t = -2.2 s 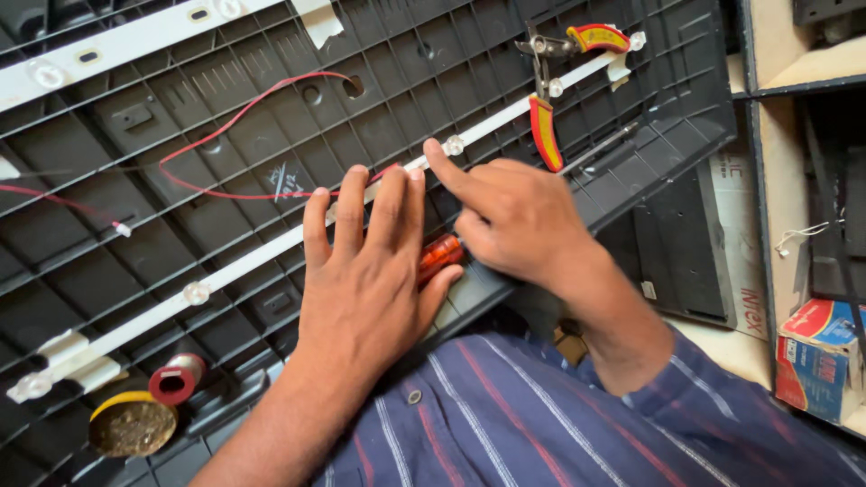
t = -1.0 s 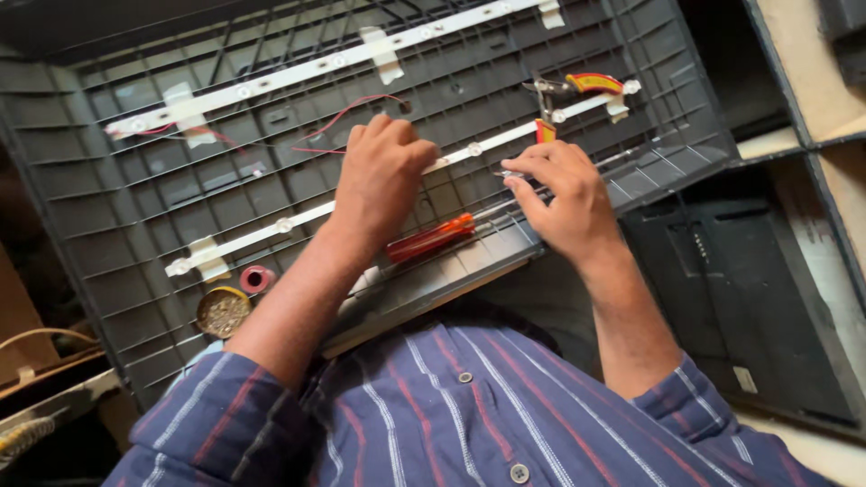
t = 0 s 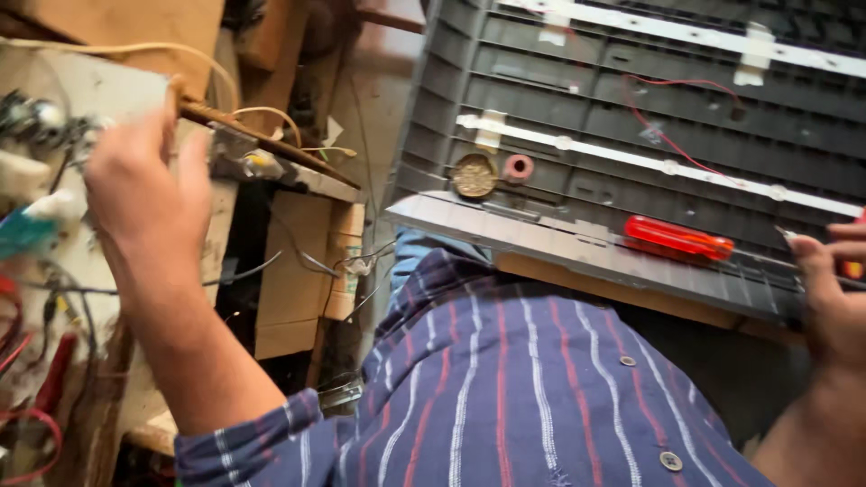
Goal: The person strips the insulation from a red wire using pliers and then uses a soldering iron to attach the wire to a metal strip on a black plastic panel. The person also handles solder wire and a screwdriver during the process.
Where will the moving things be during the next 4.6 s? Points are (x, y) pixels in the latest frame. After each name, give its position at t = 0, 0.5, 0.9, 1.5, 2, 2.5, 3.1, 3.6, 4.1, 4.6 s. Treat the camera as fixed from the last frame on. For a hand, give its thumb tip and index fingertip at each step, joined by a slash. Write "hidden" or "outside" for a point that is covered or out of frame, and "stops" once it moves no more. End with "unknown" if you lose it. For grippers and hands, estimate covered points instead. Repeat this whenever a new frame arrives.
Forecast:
yellow soldering iron: (257, 162) (258, 164) (246, 159) (378, 214) (415, 202) (432, 205) outside outside (774, 274) (752, 282)
red solder wire spool: (518, 168) (518, 168) (518, 168) (518, 168) (518, 168) (518, 168) (521, 175) (523, 181) (610, 287) (610, 299)
left hand: (198, 144)/(171, 129) (246, 137)/(246, 131) (233, 131)/(231, 129) (352, 241)/(341, 207) (409, 223)/(397, 195) (422, 242)/(409, 213) (548, 217)/(580, 158) (519, 198)/(534, 160) (586, 306)/(620, 257) (594, 316)/(617, 263)
right hand: (805, 253)/(813, 257) outside (843, 310)/(849, 301) (798, 298)/(808, 297) (800, 302)/(813, 302) (770, 302)/(784, 296) (852, 325)/outside outside (636, 337)/(743, 325) (609, 343)/(717, 331)

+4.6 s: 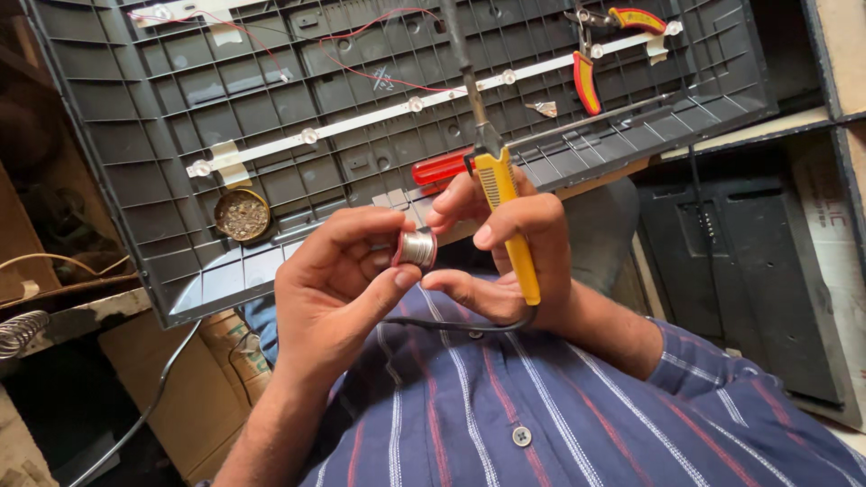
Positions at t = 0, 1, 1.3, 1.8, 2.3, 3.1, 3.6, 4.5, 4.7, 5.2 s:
yellow soldering iron: (494, 169) (500, 183) (489, 177) (540, 157) (649, 90) (668, 79) (789, 57) (595, 44) (608, 23) outside
red solder wire spool: (417, 249) (418, 270) (408, 277) (388, 197) (372, 137) (402, 137) stops
round yellow flux tin: (242, 215) (242, 215) (242, 215) (242, 215) (242, 215) (242, 215) (429, 73) (539, 94) (538, 76) (432, 58)
long red wire: (329, 51) (329, 51) (329, 51) (329, 51) (329, 51) (329, 51) (329, 51) (323, 45) (331, 18) (314, 34)
left hand: (410, 273)/(397, 216) (414, 284)/(419, 248) (408, 302)/(424, 260) (432, 258)/(439, 230) (387, 154)/(378, 122) (275, 230)/(217, 178) (448, 108)/(430, 34) (446, 115)/(445, 110) (445, 58)/(457, 45) (419, 65)/(417, 53)
right hand: (433, 289)/(490, 228) (431, 284)/(489, 242) (439, 265)/(484, 235) (474, 229)/(524, 211) (572, 148)/(625, 144) (628, 152)/(650, 126) (826, 131)/(810, 64) (522, 130)/(574, 70) (524, 111)/(578, 53) (518, 45)/outside

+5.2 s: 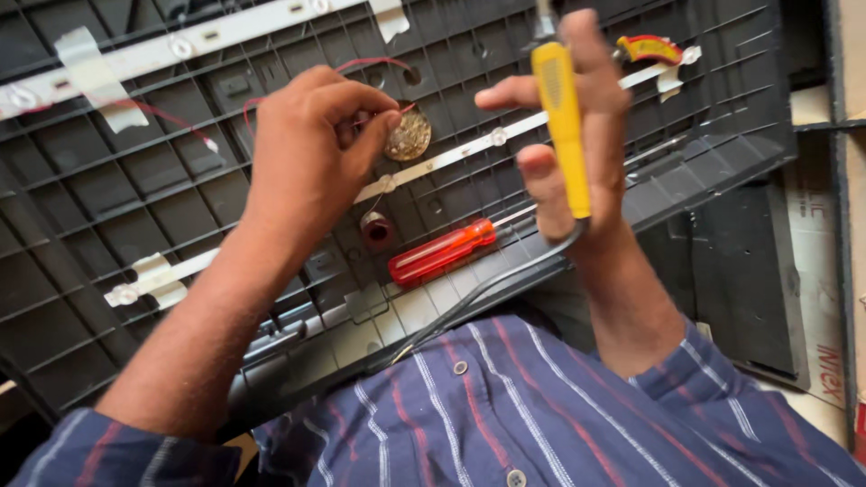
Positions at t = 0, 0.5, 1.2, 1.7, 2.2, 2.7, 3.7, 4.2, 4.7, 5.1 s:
yellow soldering iron: (553, 74) (644, 119) (540, 151) (532, 151) (536, 152) (548, 156) (645, 184) (637, 188) (641, 180) (631, 173)
long red wire: (249, 108) (389, 116) (248, 140) (250, 142) (253, 144) (252, 143) (273, 132) (300, 141) (329, 151) (329, 151)
left hand: (390, 121)/(387, 107) (375, 120)/(373, 117) (377, 129)/(369, 136) (377, 129)/(370, 138) (380, 130)/(375, 136) (386, 129)/(377, 130) (455, 134)/(443, 138) unknown
right hand: (524, 160)/(572, 33) (665, 157)/(677, 109) (535, 179)/(554, 133) (530, 180)/(546, 134) (532, 182)/(557, 135) (549, 173)/(578, 137) (677, 204)/(800, 173) (669, 205)/(780, 172) (671, 200)/(758, 165) (667, 190)/(759, 158)

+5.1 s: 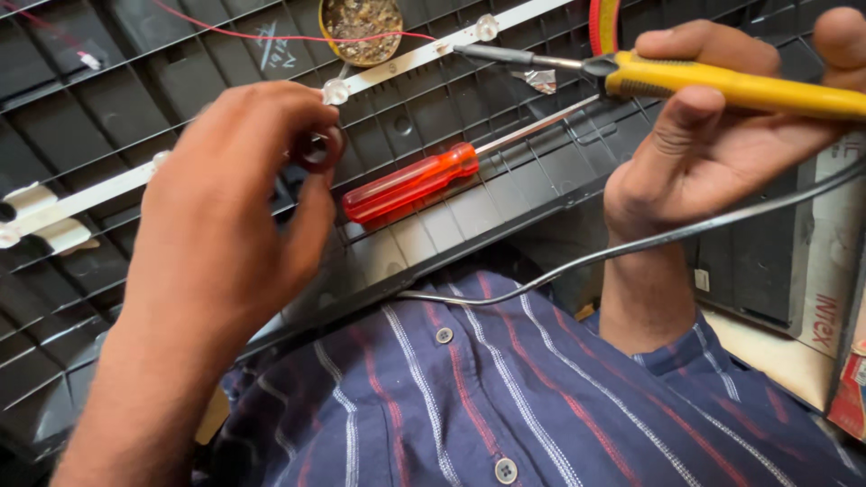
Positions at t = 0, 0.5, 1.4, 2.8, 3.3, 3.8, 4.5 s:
yellow soldering iron: (656, 77) (658, 55) (644, 55) stops
red solder wire spool: (315, 146) (357, 126) (418, 96) (369, 147) (418, 112) (424, 106) (373, 117)
left hand: (322, 168)/(331, 118) (419, 92)/(409, 85) (421, 77)/(406, 88) (392, 160)/(374, 118) (445, 139)/(411, 94) (455, 134)/(418, 87) (414, 130)/(369, 93)
right hand: (704, 99)/(844, 50) (715, 72)/(807, 25) (697, 64)/(740, 29) (693, 71)/(756, 29) (695, 67)/(746, 42) (693, 62)/(743, 37) (694, 65)/(747, 35)

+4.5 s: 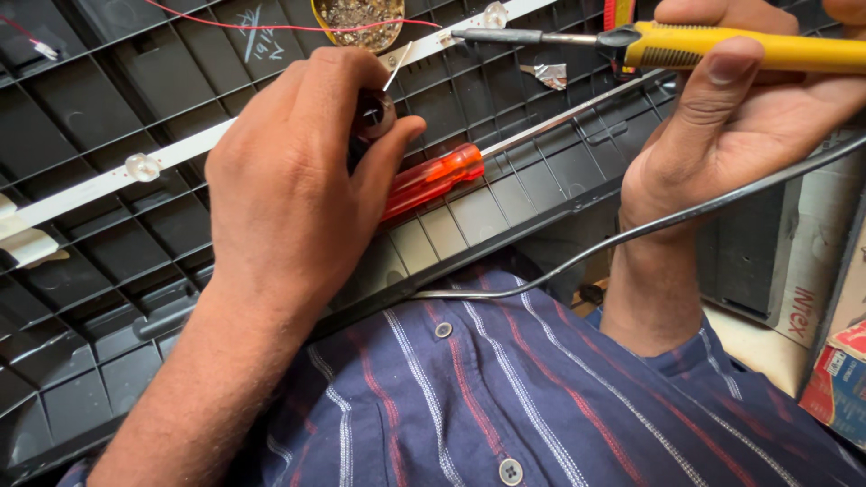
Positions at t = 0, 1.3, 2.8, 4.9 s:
yellow soldering iron: (668, 47) outside outside (653, 18)
red solder wire spool: (374, 115) (387, 113) (368, 143) (368, 143)
left hand: (416, 127)/(369, 90) (441, 132)/(390, 89) (445, 155)/(385, 101) unknown
right hand: (720, 59)/(777, 25) outside/(753, 4) (821, 6)/outside outside/(731, 31)

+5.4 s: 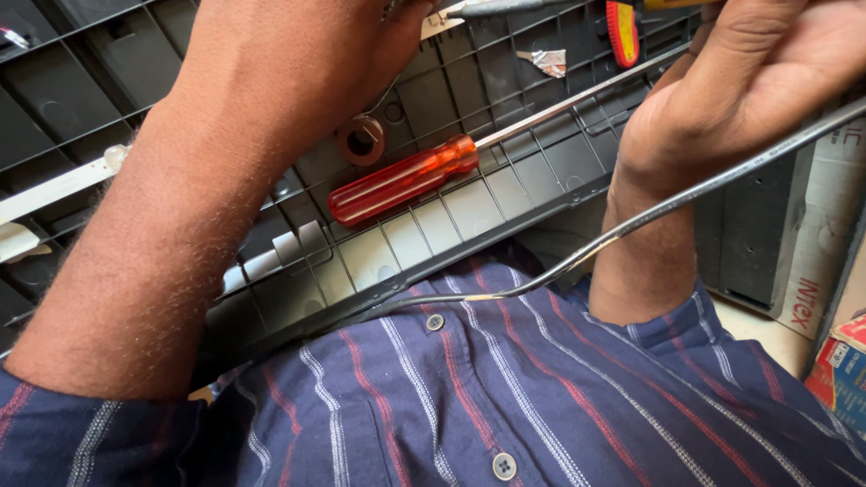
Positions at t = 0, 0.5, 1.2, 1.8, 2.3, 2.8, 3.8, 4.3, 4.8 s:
yellow soldering iron: (663, 3) outside outside outside outside outside outside stops
round yellow flux tin: outside outside (395, 18) (173, 117) (117, 229) stops
short red wire with white connector: (11, 35) (11, 35) (11, 35) (11, 35) (11, 35) outside outside outside outside
right hand: outside/(751, 14) outside outside outside outside outside outside outside outside

